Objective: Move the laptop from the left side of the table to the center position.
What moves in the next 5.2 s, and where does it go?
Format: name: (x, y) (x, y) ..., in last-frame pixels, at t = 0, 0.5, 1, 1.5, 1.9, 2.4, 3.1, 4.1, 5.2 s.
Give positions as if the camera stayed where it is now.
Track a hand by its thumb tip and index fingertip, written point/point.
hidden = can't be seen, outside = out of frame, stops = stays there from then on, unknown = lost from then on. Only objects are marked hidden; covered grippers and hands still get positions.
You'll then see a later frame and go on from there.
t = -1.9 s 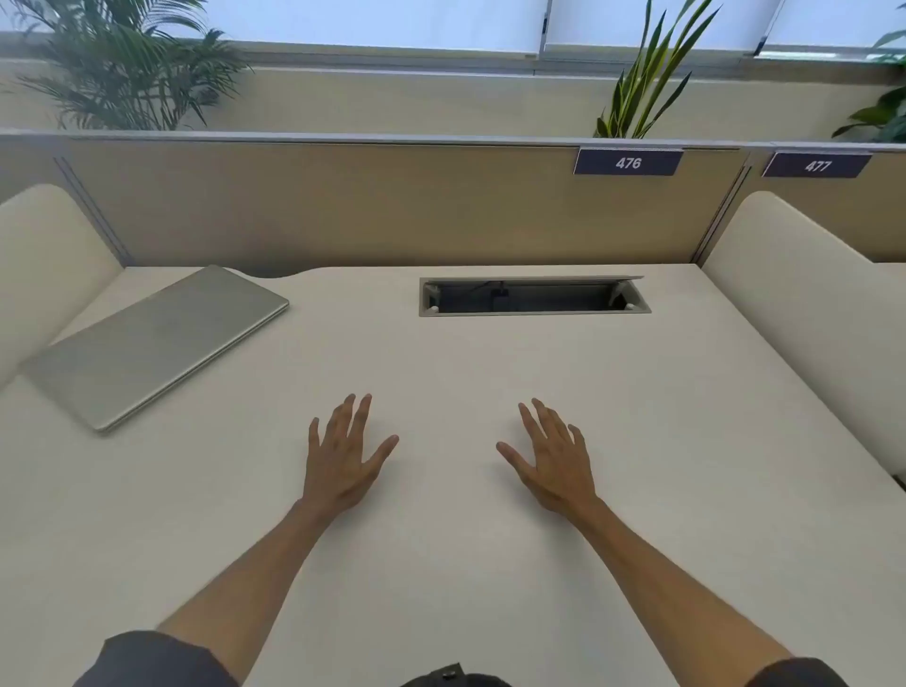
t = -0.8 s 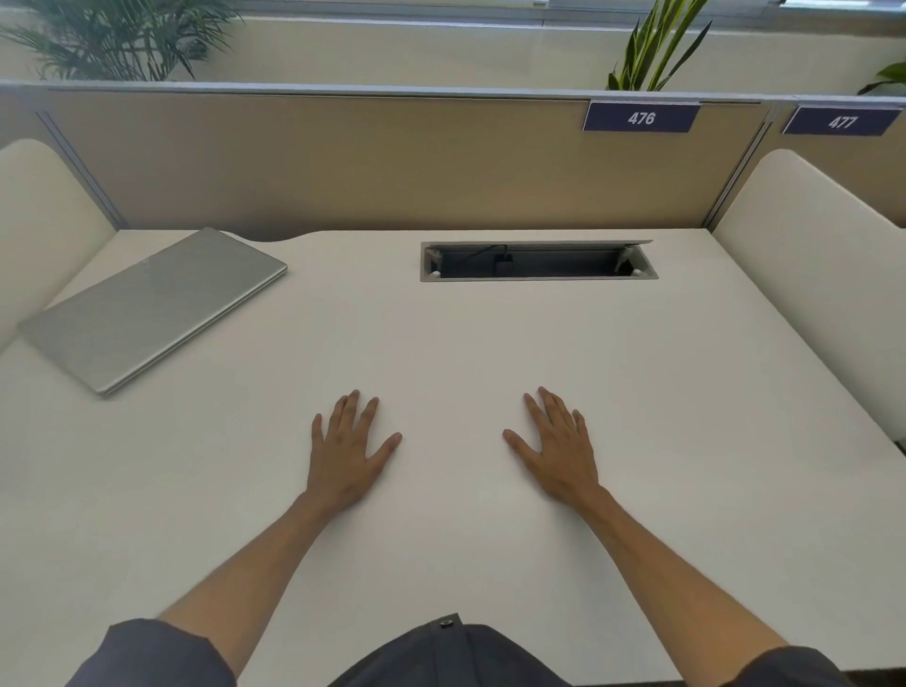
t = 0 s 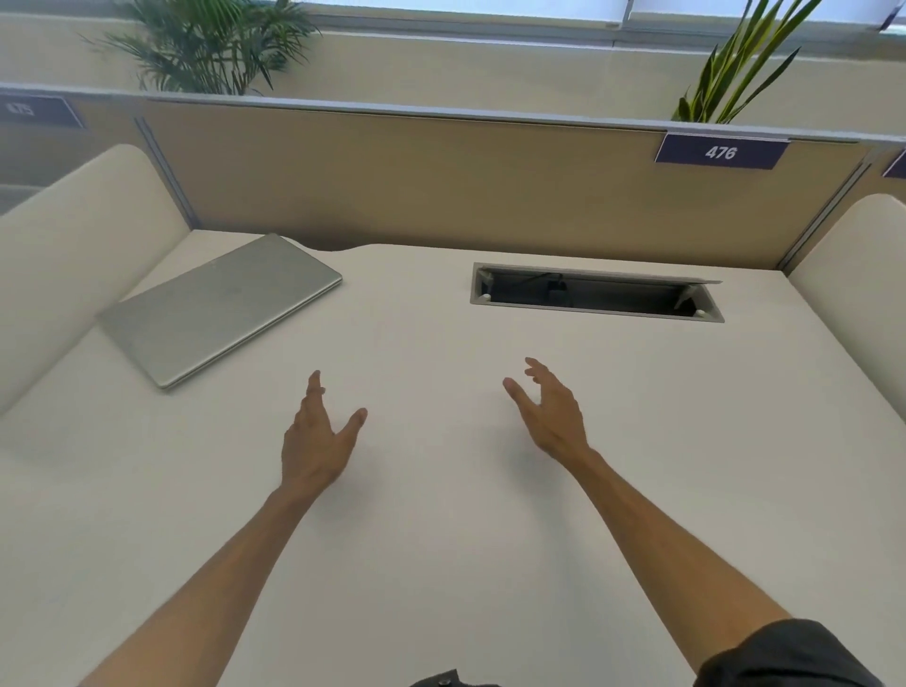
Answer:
silver Dell laptop: (224, 306) (224, 306) (224, 306) (224, 306) (224, 306) (226, 297) (232, 302) (266, 337) (370, 405)
left hand: (361, 410)/(313, 373) (279, 366)/(233, 352) (224, 352)/(180, 343) (192, 359)/(154, 354) (168, 353)/(130, 354) (167, 345)/(116, 353) (155, 331)/(148, 364) (192, 379)/(158, 401) (297, 464)/(256, 483)
right hand: (508, 379)/(527, 360) (449, 317)/(461, 310) (380, 290)/(393, 287) (341, 279)/(358, 279) (321, 276)/(339, 268) (308, 275)/(336, 272) (303, 267)/(333, 279) (342, 298)/(365, 313) (458, 367)/(481, 386)

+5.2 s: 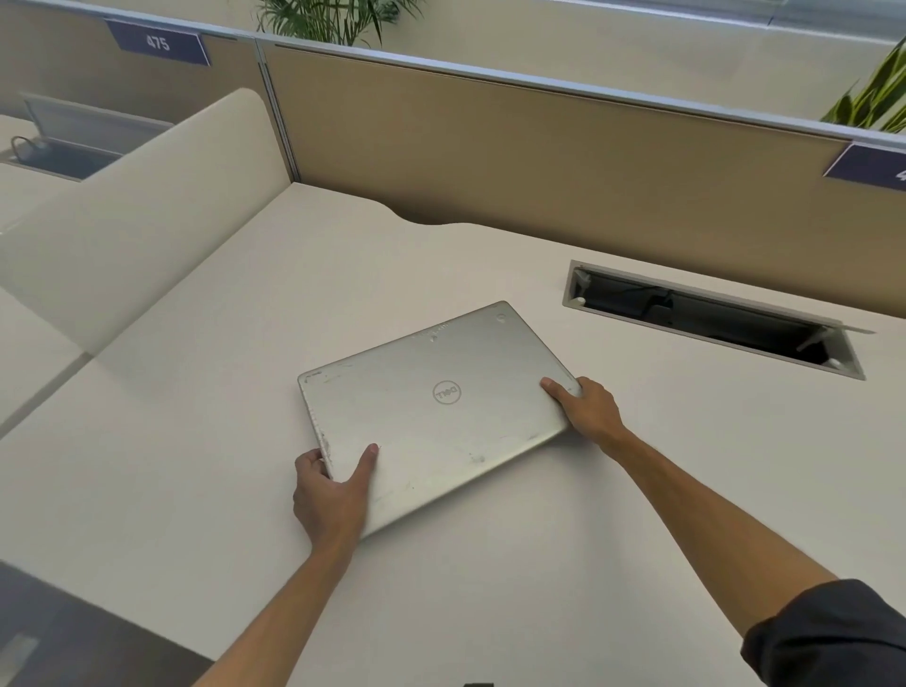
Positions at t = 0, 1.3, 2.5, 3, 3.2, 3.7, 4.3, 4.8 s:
silver Dell laptop: (446, 398) (501, 446) (503, 443) (520, 436) (529, 435) (550, 434) stops
left hand: (370, 447)/(327, 457) (417, 495)/(369, 507) (410, 476)/(381, 473) (413, 435)/(402, 430) (423, 424)/(415, 417) (450, 403)/(438, 400) (455, 402)/(437, 399) (459, 489)/(432, 418)
right hand: (545, 377)/(564, 401) (611, 434)/(638, 453) (596, 434)/(612, 435) (617, 458)/(644, 461) (628, 466)/(658, 472) (648, 480)/(684, 490) (647, 475)/(686, 485) (614, 547)/(691, 496)

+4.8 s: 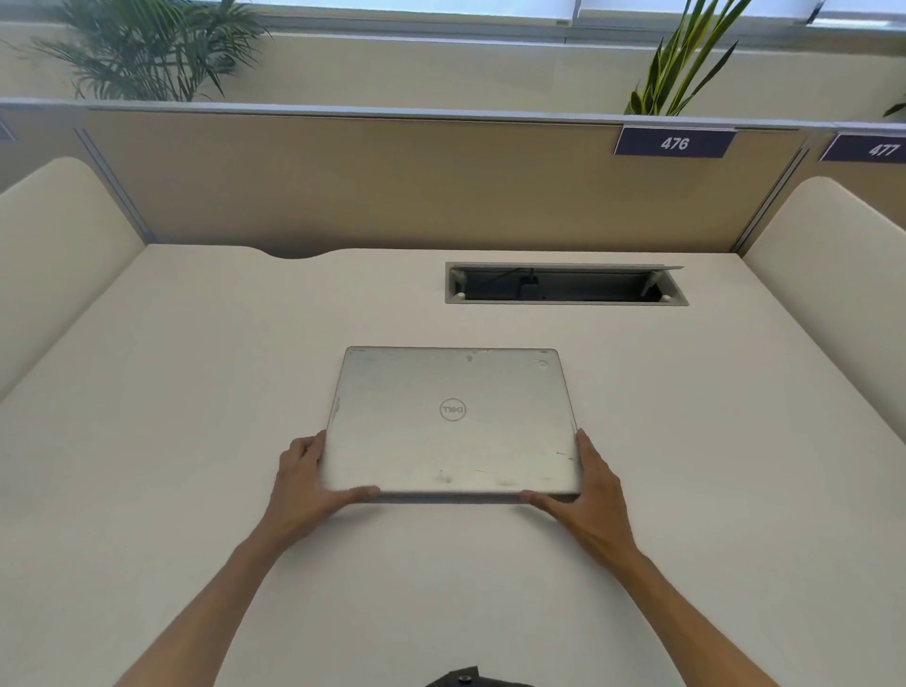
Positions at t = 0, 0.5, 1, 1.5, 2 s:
left hand: (376, 489)/(340, 434) (367, 502)/(338, 436) (369, 495)/(336, 437) (368, 492)/(337, 437) (364, 426)/(322, 373)
right hand: (522, 492)/(577, 431) (520, 499)/(577, 432) (522, 489)/(567, 425) (524, 488)/(568, 429) (545, 424)/(586, 385)

